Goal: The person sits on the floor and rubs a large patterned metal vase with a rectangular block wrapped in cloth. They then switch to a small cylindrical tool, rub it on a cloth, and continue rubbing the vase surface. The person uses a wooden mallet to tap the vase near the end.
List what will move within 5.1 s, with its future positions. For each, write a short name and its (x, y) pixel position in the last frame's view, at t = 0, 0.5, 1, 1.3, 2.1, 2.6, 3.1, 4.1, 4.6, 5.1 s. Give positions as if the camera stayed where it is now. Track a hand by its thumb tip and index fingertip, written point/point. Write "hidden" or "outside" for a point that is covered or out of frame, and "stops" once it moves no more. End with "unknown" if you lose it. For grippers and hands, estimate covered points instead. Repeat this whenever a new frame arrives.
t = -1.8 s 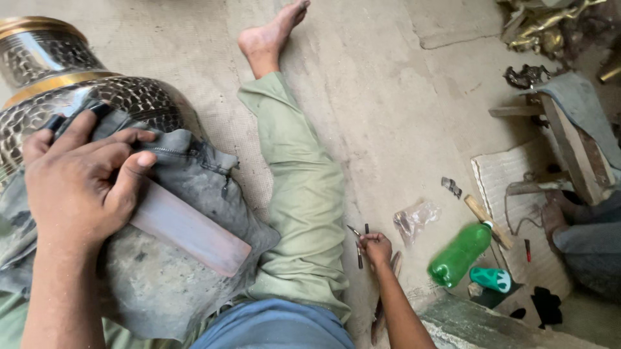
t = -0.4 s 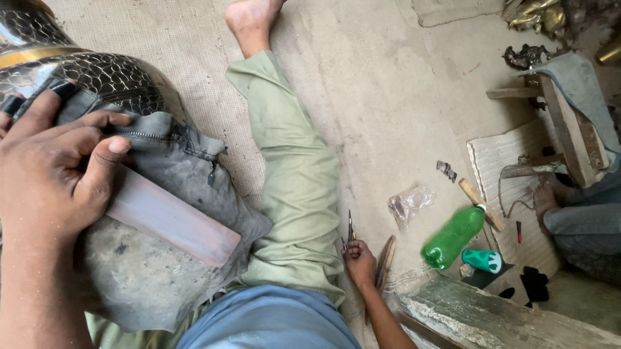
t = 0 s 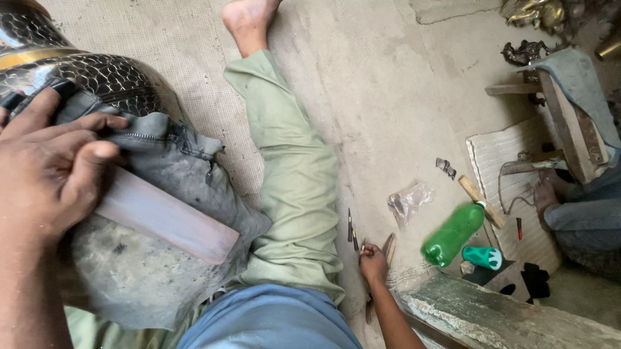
rectangular sharpening stone: (165, 215) (140, 215) (127, 204) (127, 204) (127, 204) (127, 204) (127, 204) (391, 148) (432, 138) (432, 138)
small chisel with yellow band: (364, 247) (357, 244) (354, 239) (357, 253) (306, 265) (309, 263) (294, 258) (286, 255) (292, 245) (286, 248)
left hand: (110, 133)/(105, 150) (75, 149)/(85, 155) (199, 265)/(186, 227) (319, 295)/(321, 269) (312, 273)/(308, 280) (311, 262)/(299, 284) (304, 244)/(297, 270) (298, 247)/(286, 273) (296, 248)/(287, 262) (287, 243)/(296, 259)
right hand: (357, 240)/(358, 234) (346, 232)/(356, 225) (343, 224)/(350, 223) (348, 226)/(346, 226) (312, 263)/(304, 256) (317, 256)/(306, 255) (301, 245)/(299, 236) (396, 141)/(390, 149) (317, 217)/(309, 206) (302, 243)/(292, 240)

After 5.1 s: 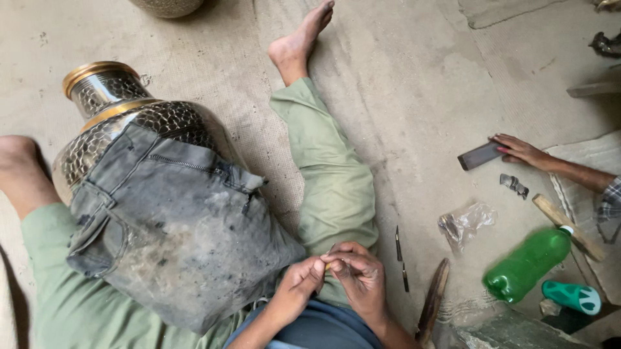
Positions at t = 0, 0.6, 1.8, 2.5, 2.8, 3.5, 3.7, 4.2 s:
small chisel with yellow band: (323, 266) (318, 256) (309, 269) (304, 266) (308, 265) (323, 274) (324, 275) (333, 286)
small tapered metal chisel: (398, 245) (398, 245) (398, 245) (398, 239) (394, 242) (339, 269) (340, 271) (341, 276)
small yellow and white paper scrap: hidden hidden (336, 266) hidden hidden (396, 242) stops
left hand: (324, 261)/(333, 277) (318, 250)/(321, 273) (330, 269)/(330, 264) (323, 267)/(324, 264) (328, 265)/(328, 259) (335, 281)/(331, 273) (337, 282)/(334, 270) (337, 290)/(332, 286)
right hand: (338, 262)/(329, 259) (342, 254)/(341, 249) (343, 262)/(334, 253) (392, 229)/(404, 227) (390, 227)/(387, 225) (346, 276)/(338, 265) (340, 272)/(334, 267) (346, 267)/(340, 267)

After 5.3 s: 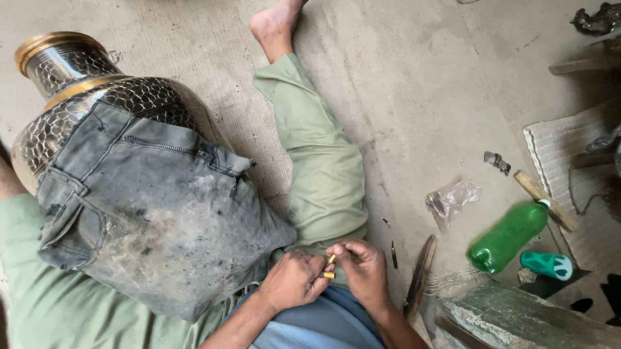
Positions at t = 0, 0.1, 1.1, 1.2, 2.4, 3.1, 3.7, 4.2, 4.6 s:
small chisel with yellow band: (326, 275) (328, 274) (320, 274) (320, 274) (320, 259) (323, 255) (322, 259) (317, 230) (314, 228)
small tapered metal chisel: (330, 260) (331, 258) (328, 262) (328, 261) (338, 244) stops
left hand: (327, 279)/(321, 271) (326, 278)/(319, 269) (331, 272)/(316, 275) (331, 272)/(315, 274) (333, 260)/(334, 249) (330, 259)/(333, 254) (334, 262)/(324, 266) (318, 234)/(324, 224) (315, 232)/(321, 219)
right hand: (334, 246)/(329, 249) (338, 244)/(329, 251) (363, 239)/(351, 239) (355, 241)/(345, 239) (339, 253)/(339, 245) (335, 262)/(334, 243) (338, 255)/(339, 253) (331, 257)/(330, 249) (339, 259)/(328, 261)

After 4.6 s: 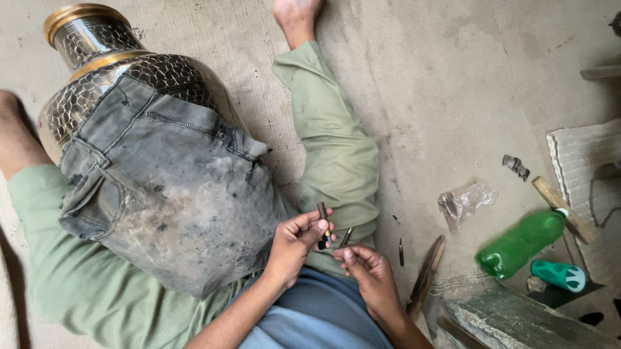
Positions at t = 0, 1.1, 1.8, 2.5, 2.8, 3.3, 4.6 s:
small chisel with yellow band: (324, 219) (298, 238) (148, 198) (189, 197) (172, 195) (145, 192) (320, 251)
wooden stick mallet: (426, 275) (426, 275) (391, 230) (362, 193) (160, 220) (281, 160) hidden
left hand: (324, 223)/(331, 211) (295, 241)/(302, 224) (160, 205)/(146, 182) (191, 199)/(190, 188) (190, 210)/(190, 191) (161, 197)/(147, 176) (329, 253)/(332, 241)
right hand: (346, 252)/(335, 253) (385, 226)/(389, 228) (389, 234)/(421, 223) (379, 195)/(384, 169) (255, 170)/(235, 155) (321, 160)/(316, 137) (338, 242)/(351, 229)

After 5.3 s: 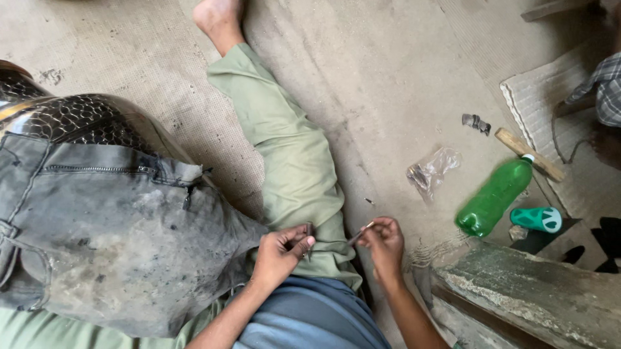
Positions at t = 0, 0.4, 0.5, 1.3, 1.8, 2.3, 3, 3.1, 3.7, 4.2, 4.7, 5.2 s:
small chisel with yellow band: (309, 239) (299, 230) (299, 227) (284, 240) (275, 244) (279, 252) (271, 247) (272, 246) (282, 255) (277, 246) (274, 244) (290, 261)
small tapered metal chisel: (359, 235) (375, 238) stops
small yellow and white paper scrap: (369, 201) (369, 201) (370, 201) (316, 241) (313, 241) (310, 242) (312, 239) (312, 240) (310, 244) (317, 234) (311, 238) (314, 239)
left hand: (312, 239)/(309, 225) (300, 229)/(304, 218) (299, 227)/(303, 217) (309, 245)/(285, 251) (303, 240)/(281, 254) (290, 244)/(280, 260) (296, 237)/(279, 258) (296, 237)/(280, 257) (287, 244)/(284, 255) (296, 234)/(278, 256) (296, 232)/(280, 256) (293, 252)/(293, 252)
right hand: (360, 224)/(369, 216) (371, 199)/(376, 190) (365, 194)/(371, 184) (319, 246)/(318, 232) (312, 246)/(313, 234) (317, 246)/(318, 235) (316, 244)/(319, 231) (317, 243)/(319, 229) (321, 240)/(314, 247) (329, 232)/(329, 224) (321, 246)/(318, 239) (331, 230)/(312, 245)

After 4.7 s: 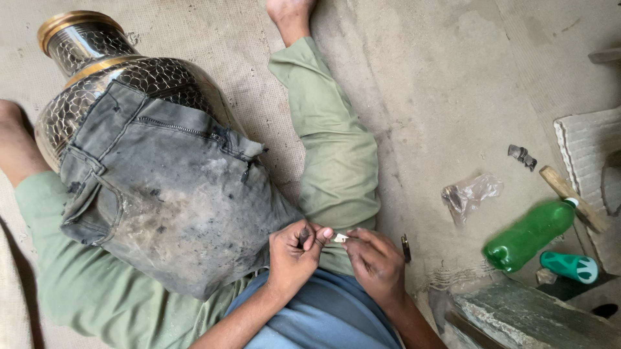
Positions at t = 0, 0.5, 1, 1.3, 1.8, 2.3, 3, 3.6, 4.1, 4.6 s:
small chisel with yellow band: (304, 236) (318, 255) (304, 236) (302, 233) (306, 236) (303, 233) (304, 228) (309, 227) (317, 229) (311, 226)
small yellow and white paper scrap: (341, 238) (343, 239) (341, 243) (342, 230) (342, 239) (337, 232) (336, 244) (356, 226) (353, 221) (345, 219)
left hand: (327, 229)/(308, 248) (321, 246)/(323, 247) (326, 230)/(305, 247) (327, 227)/(306, 245) (327, 229)/(306, 246) (327, 227)/(306, 246) (330, 226)/(307, 242) (332, 226)/(311, 242) (339, 233)/(312, 240) (306, 208)/(315, 211)
right hand: (348, 247)/(347, 240) (360, 234)/(338, 244) (344, 259)/(346, 250) (348, 237)/(348, 226) (345, 249)/(348, 241) (345, 244)/(342, 231) (337, 257)/(341, 248) (359, 234)/(358, 230) (355, 229)/(354, 224) (345, 225)/(347, 220)

